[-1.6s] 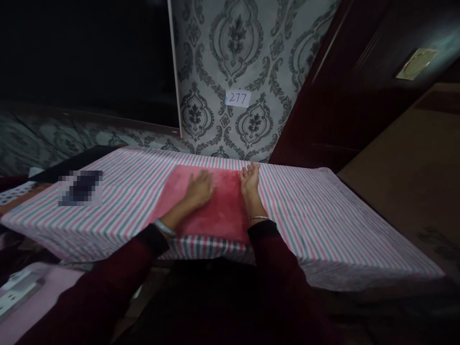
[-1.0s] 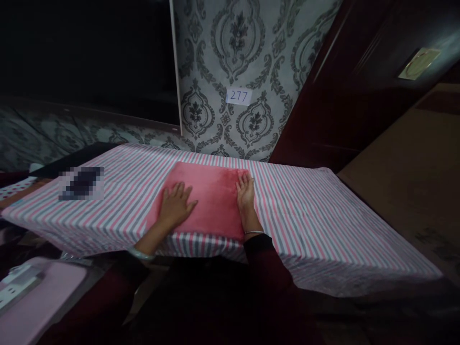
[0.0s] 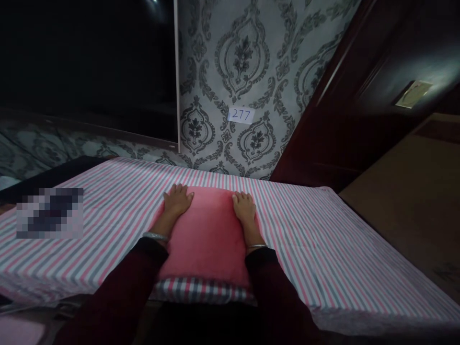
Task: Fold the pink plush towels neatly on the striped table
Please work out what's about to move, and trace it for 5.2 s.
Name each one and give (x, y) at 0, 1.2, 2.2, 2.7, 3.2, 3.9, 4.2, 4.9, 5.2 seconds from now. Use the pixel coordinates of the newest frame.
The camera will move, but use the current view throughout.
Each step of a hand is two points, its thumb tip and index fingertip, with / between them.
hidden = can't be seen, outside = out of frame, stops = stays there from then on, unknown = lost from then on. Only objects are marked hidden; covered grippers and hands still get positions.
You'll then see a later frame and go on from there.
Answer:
folded pink plush towel: (206, 231) (216, 231) (209, 234) (209, 231) stops
left hand: (192, 192)/(187, 187) (180, 198)/(178, 185) (174, 199)/(169, 193) (166, 221)/(158, 207) (162, 230)/(154, 216) (195, 196)/(193, 183) (195, 195)/(192, 186) (232, 202)/(235, 193) (218, 201)/(216, 190)
right hand: (234, 195)/(234, 192) (253, 202)/(260, 201) unknown

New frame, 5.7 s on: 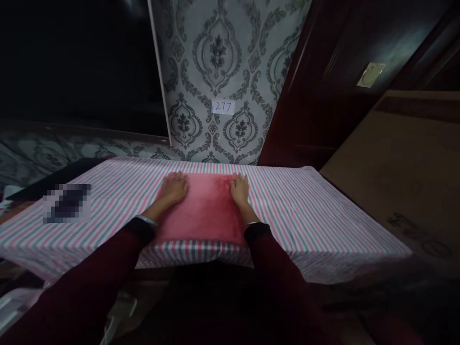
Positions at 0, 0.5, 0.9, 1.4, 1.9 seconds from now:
left hand: (188, 185)/(188, 178) (223, 210)/(221, 198) (169, 210)/(166, 198) (197, 209)/(195, 196) (197, 212)/(195, 199)
right hand: (233, 181)/(234, 173) (242, 193)/(241, 184) (243, 192)/(241, 184) (249, 197)/(243, 188) (233, 188)/(231, 184)

